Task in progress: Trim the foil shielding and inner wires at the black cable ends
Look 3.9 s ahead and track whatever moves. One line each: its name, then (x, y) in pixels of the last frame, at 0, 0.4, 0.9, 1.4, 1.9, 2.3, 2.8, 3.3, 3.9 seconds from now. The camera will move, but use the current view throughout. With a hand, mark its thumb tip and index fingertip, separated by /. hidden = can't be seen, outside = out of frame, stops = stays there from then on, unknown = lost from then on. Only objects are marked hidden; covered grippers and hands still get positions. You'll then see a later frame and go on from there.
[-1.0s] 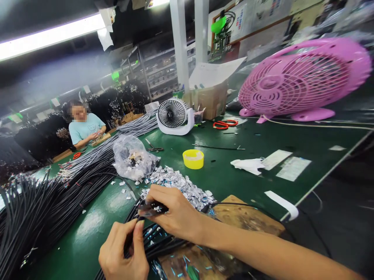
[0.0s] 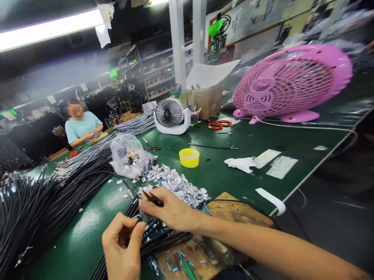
small black thread snips: (155, 200) (152, 209) (154, 209) (156, 208) (156, 203) (158, 208) (156, 198) (158, 210) (159, 200)
black cable with stripped end: (137, 221) (126, 220) (127, 220) (128, 219) (133, 221) (137, 221) (139, 227) (136, 223) (137, 221)
left hand: (141, 221)/(141, 237) (127, 219)/(131, 230) (126, 217)/(132, 228) (127, 213)/(137, 236) (139, 219)/(140, 235) (143, 220)/(145, 232) (145, 221)/(139, 241) (144, 222)/(140, 241) (144, 221)/(142, 229)
right hand: (136, 205)/(152, 216) (137, 210)/(140, 221) (137, 208)/(138, 219) (138, 207)/(138, 217) (138, 205)/(151, 215) (142, 214)/(154, 222) (141, 209)/(157, 221) (142, 212)/(151, 220) (141, 207)/(156, 218)

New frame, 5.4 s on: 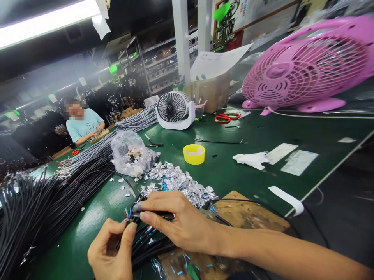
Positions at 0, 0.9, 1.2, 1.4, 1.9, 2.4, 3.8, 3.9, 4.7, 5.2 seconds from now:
small black thread snips: (158, 215) (157, 214) (158, 213) (159, 212) (158, 212) (161, 208) (155, 197) (156, 196) (150, 193) (157, 204)
black cable with stripped end: (127, 222) (123, 224) (125, 226) (126, 225) (126, 225) (128, 219) (132, 221) (132, 220) (138, 221) (136, 219)
left hand: (131, 223)/(133, 237) (126, 222)/(128, 235) (124, 221)/(130, 233) (127, 221)/(131, 237) (124, 224)/(132, 233) (125, 220)/(132, 227) (140, 218)/(136, 238) (138, 218)/(135, 238) (142, 221)/(140, 236) (137, 219)/(139, 236)
right hand: (140, 214)/(137, 217) (142, 212)/(138, 220) (142, 210)/(142, 225) (141, 211)/(142, 224) (141, 210)/(147, 226) (140, 204)/(145, 219) (137, 198)/(146, 203) (139, 206)/(148, 216) (146, 207)/(153, 211) (147, 206)/(150, 214)

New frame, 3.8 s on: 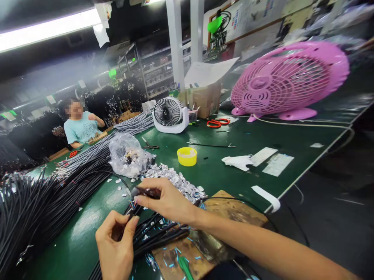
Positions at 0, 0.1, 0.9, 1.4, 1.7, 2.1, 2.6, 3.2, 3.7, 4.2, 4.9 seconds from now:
small black thread snips: (151, 194) (152, 194) (146, 190) (152, 201) (153, 202) (153, 198) (153, 200) (150, 199) (150, 197) (150, 197) (157, 180)
left hand: (136, 213)/(133, 232) (135, 213)/(132, 232) (138, 216)/(137, 231) (134, 215)/(135, 231) (135, 215)/(135, 231) (134, 216)/(135, 232) (133, 215)/(135, 230) (132, 218)/(138, 231) (131, 215)/(135, 228) (131, 213)/(136, 226) (119, 205)/(128, 214)
right hand: (134, 195)/(142, 199) (136, 202)/(144, 211) (142, 203)/(149, 207) (143, 202)/(146, 210) (146, 204)/(145, 211) (144, 200)/(143, 208) (143, 201)/(143, 208) (138, 209)/(145, 212) (136, 205)/(129, 199) (133, 209)/(129, 200) (140, 182)/(133, 175)

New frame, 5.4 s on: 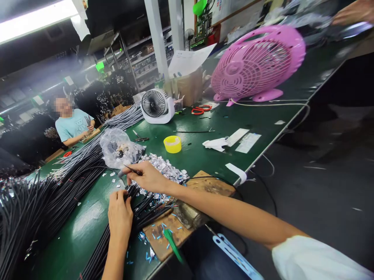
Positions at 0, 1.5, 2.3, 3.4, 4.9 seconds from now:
small black thread snips: (134, 170) (135, 188) (139, 190) (141, 189) (139, 191)
black cable with stripped end: (127, 194) (112, 202) (117, 203) (128, 202) (125, 203)
left hand: (127, 198)/(130, 196) (109, 199)/(113, 207) (118, 205)/(122, 204) (135, 199)/(139, 209) (127, 199)/(131, 209)
right hand: (128, 174)/(118, 178) (123, 186)/(121, 191) (124, 189)/(124, 196) (130, 193)/(123, 192) (133, 194)/(134, 197)

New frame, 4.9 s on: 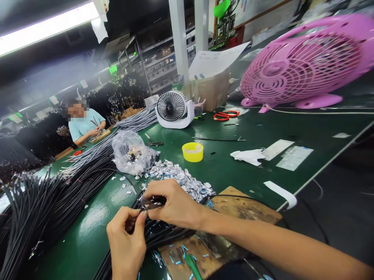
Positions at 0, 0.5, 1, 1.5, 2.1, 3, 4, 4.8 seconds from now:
small black thread snips: (155, 202) (154, 193) (156, 204) (158, 201) (155, 200) (157, 203) (156, 190) (159, 194)
black cable with stripped end: (139, 215) (139, 215) (130, 217) (131, 214) (135, 214) (144, 220) (143, 217) (138, 215)
left hand: (141, 211)/(145, 222) (134, 212)/(141, 221) (127, 221)/(135, 216) (126, 217)/(130, 212) (137, 212)/(141, 221) (148, 218)/(146, 230) (146, 216)/(145, 230) (141, 215)/(143, 226)
right hand: (148, 205)/(149, 209) (135, 200)/(160, 205) (137, 202)/(134, 210) (136, 199)/(141, 213) (136, 201)/(149, 209) (141, 208)/(153, 216) (137, 204)/(158, 210) (144, 204)/(153, 211)

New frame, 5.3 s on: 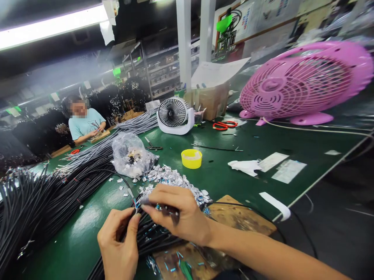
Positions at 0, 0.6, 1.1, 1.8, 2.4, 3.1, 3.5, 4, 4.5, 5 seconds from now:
small black thread snips: (167, 209) (165, 198) (159, 206) (163, 205) (162, 208) (159, 206) (160, 208) (161, 225) (154, 211) (157, 211)
black cable with stripped end: (134, 215) (134, 217) (137, 221) (138, 222) (137, 221) (132, 219) (131, 220) (131, 221) (125, 222) (126, 223)
left hand: (136, 214)/(140, 213) (136, 218)/(142, 215) (136, 220)/(144, 245) (138, 219)/(142, 248) (137, 218)/(140, 247) (135, 218)/(140, 224) (132, 218)/(137, 224) (131, 220)/(137, 220) (128, 221)/(133, 214) (129, 222)/(131, 213)
right hand: (146, 207)/(141, 209) (143, 195)/(148, 206) (144, 211)/(145, 217) (142, 212)/(139, 215) (144, 211)/(135, 213) (140, 212)/(145, 216) (141, 214)/(151, 221) (147, 221)/(147, 228) (140, 210)/(134, 220) (138, 211)/(133, 218)

